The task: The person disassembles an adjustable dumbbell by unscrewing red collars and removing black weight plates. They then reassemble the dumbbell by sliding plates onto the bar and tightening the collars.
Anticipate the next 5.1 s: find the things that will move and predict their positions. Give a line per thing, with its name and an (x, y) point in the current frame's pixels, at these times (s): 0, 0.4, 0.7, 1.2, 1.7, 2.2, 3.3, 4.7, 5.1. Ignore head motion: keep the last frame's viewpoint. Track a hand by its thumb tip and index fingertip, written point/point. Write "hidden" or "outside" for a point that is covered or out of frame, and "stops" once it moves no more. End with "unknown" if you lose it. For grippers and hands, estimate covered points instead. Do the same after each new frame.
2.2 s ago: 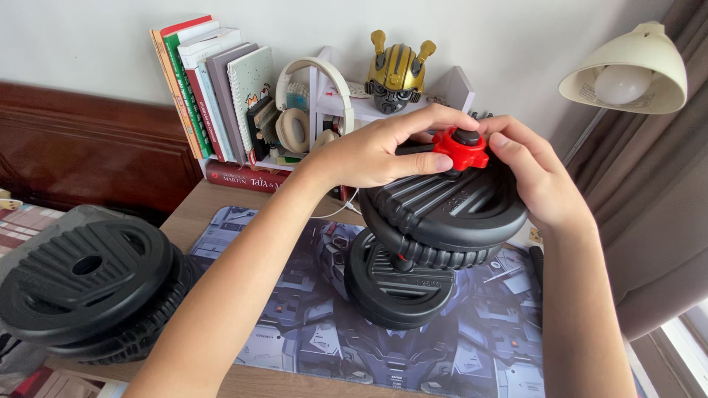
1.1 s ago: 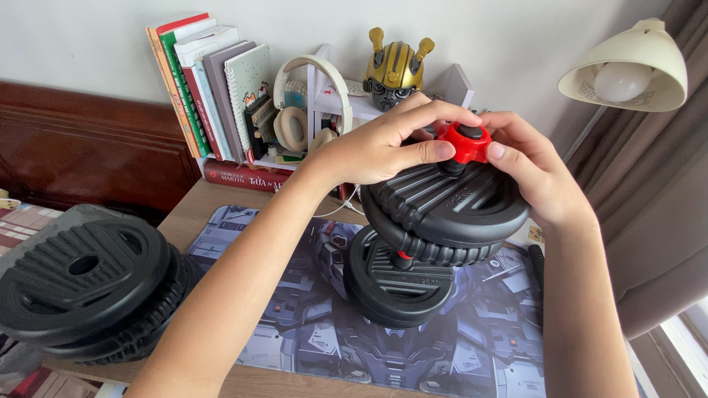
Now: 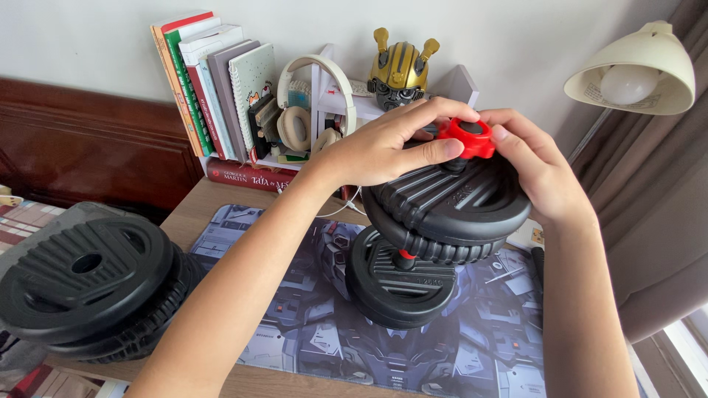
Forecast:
red dumbbell collar: (467, 137) (467, 134) (467, 133) (463, 132) (463, 132) (465, 130) (464, 127) stops
left hand: (458, 152)/(478, 119) (459, 157)/(471, 98) (459, 149)/(476, 114) (458, 154)/(461, 112) (455, 150)/(449, 119) (464, 157)/(471, 105) (472, 161)/(462, 115) (464, 170)/(446, 113) (466, 169)/(450, 114)
right hand: (499, 130)/(474, 124) (504, 124)/(474, 121) (493, 137)/(471, 125) (491, 134)/(473, 125) (492, 135)/(471, 125) (502, 134)/(477, 111) (473, 156)/(485, 114) (488, 137)/(483, 93) (454, 140)/(476, 107)

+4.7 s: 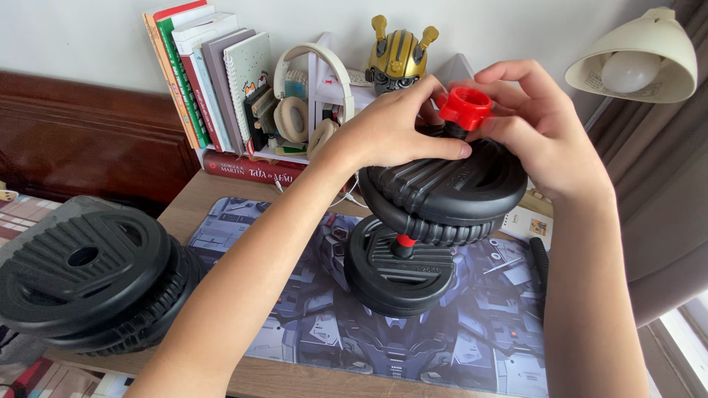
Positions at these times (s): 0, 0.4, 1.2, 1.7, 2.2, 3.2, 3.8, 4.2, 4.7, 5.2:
red dumbbell collar: (465, 107) (465, 108) (462, 102) (464, 99) (592, 150) (606, 351) (598, 360) stops
black weight plate: (434, 217) (431, 217) (432, 216) (432, 215) (426, 209) (417, 208) (420, 215) (423, 224) (422, 219) (425, 215)
left hand: (462, 159)/(444, 102) (464, 158)/(448, 102) (462, 157)/(444, 103) (460, 155)/(442, 103) (458, 151)/(439, 127) (451, 144)/(442, 129) (451, 151)/(433, 129) (456, 159)/(442, 134) (419, 135)/(364, 141) (427, 129)/(384, 141)
right hand: (486, 124)/(481, 79) (452, 128)/(474, 94) (462, 124)/(471, 102) (466, 124)/(482, 96) (590, 176)/(623, 133) (602, 366)/(625, 342) (571, 235)/(580, 180) (499, 137)/(482, 116) (486, 141)/(472, 119) (483, 138)/(471, 117)

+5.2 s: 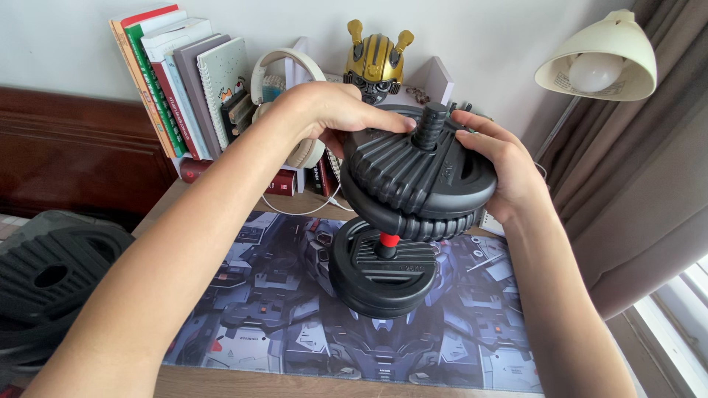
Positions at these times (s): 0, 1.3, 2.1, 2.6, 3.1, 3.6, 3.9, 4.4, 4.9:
black weight plate: (420, 160) hidden (225, 215) (232, 220) (211, 218) (194, 217) (191, 233) stops
black weight plate: (410, 212) (409, 195) (411, 193) (407, 198) (408, 194) (409, 192) (409, 192) (409, 196) (413, 160)
black and red dumbbell bar: (389, 239) (385, 245) (385, 246) (386, 255) (385, 253) (387, 247) (386, 250) (406, 180) (392, 218)
right hand: (463, 135)/(450, 116) (467, 183)/(454, 153) (470, 178)/(455, 150) (464, 178)/(451, 149) (466, 176)/(451, 149) (467, 175)/(454, 148) (467, 177)/(453, 148) (466, 179)/(448, 147) (476, 171)/(407, 168)

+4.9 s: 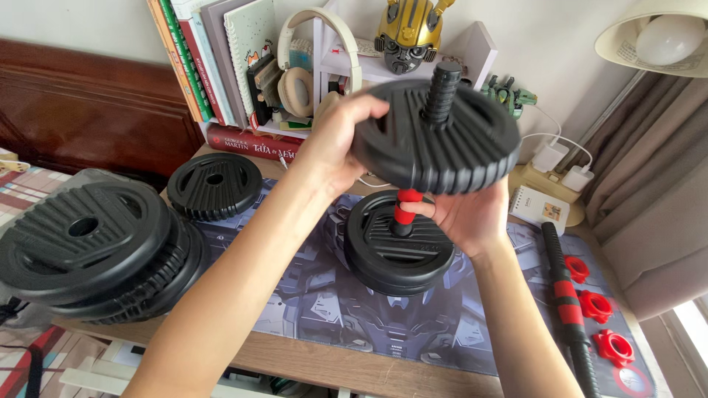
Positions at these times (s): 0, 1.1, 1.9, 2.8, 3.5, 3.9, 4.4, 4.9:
black weight plate: (436, 133) (229, 174) (218, 175) stops
black and red dumbbell bar: (410, 196) (432, 180) (434, 183) (424, 191) (449, 254) (426, 254) (419, 253) (411, 248)
black weight plate: (398, 237) (398, 237) (398, 237) (399, 237) (404, 205) (410, 190) (477, 186) (454, 210)
black weight plate: (394, 276) (394, 276) (394, 276) (395, 278) (381, 169) (406, 153) (469, 135) (477, 161)
red dumbbell collar: hidden hidden hidden hidden hidden hidden (461, 107) (488, 121)
left hand: (381, 102)/(398, 93) (231, 180)/(217, 180) (233, 182)/(235, 175) (375, 229)/(371, 228) (377, 204)/(370, 168) (394, 195)/(394, 136) (458, 204)/(525, 142) (518, 143)/(520, 74)
right hand: (506, 149)/(430, 143) (442, 164)/(430, 149) (445, 167)/(432, 150) (439, 171)/(414, 172) (452, 261)/(429, 241) (412, 250)/(415, 261) (407, 217)/(407, 223) (403, 221)/(408, 238)

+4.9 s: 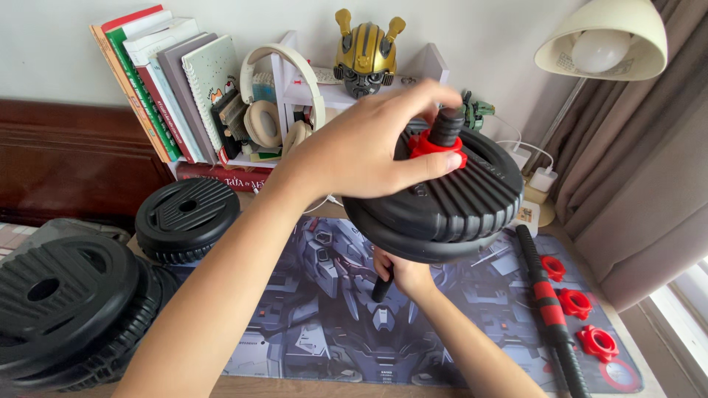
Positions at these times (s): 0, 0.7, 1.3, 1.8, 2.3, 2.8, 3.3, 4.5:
black weight plate: (423, 229) (404, 236) (401, 234) (397, 232) (403, 233) stops
black weight plate: (439, 179) (414, 183) (414, 184) (410, 181) (416, 181) stops
red dumbbell collar: (436, 148) (417, 152) (418, 149) (416, 143) stops
left hand: (463, 168)/(459, 104) (424, 177)/(429, 139) (427, 174)/(430, 140) (437, 169)/(415, 140) (427, 170)/(425, 122) (427, 170)/(430, 113) (423, 167)/(429, 113) (428, 167)/(439, 105)
right hand: (379, 241)/(386, 258) (439, 261)/(425, 236) (436, 247)/(455, 174) (437, 244)/(459, 176) (443, 240)/(461, 175) stops

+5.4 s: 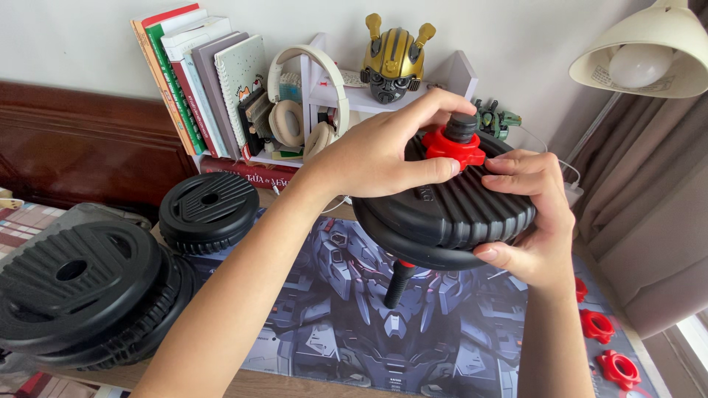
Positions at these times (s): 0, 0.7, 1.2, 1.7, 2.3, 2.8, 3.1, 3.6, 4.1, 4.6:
red dumbbell collar: (454, 148) (454, 147) (455, 145) (456, 143) (457, 141) (456, 139) (456, 138) stops
left hand: (456, 172)/(470, 109) (455, 173)/(464, 113) (457, 174)/(463, 112) (458, 173)/(466, 111) (460, 171)/(469, 113) (459, 164)/(468, 116) (458, 157)/(468, 113) (464, 169)/(466, 110) (464, 164)/(472, 115) (459, 157)/(471, 115)
right hand: (472, 255)/(493, 186) (472, 253)/(491, 184) (471, 254)/(492, 187) (472, 255)/(492, 186) (472, 254)/(492, 184) (478, 248)/(491, 184) (515, 200)/(496, 177) stops

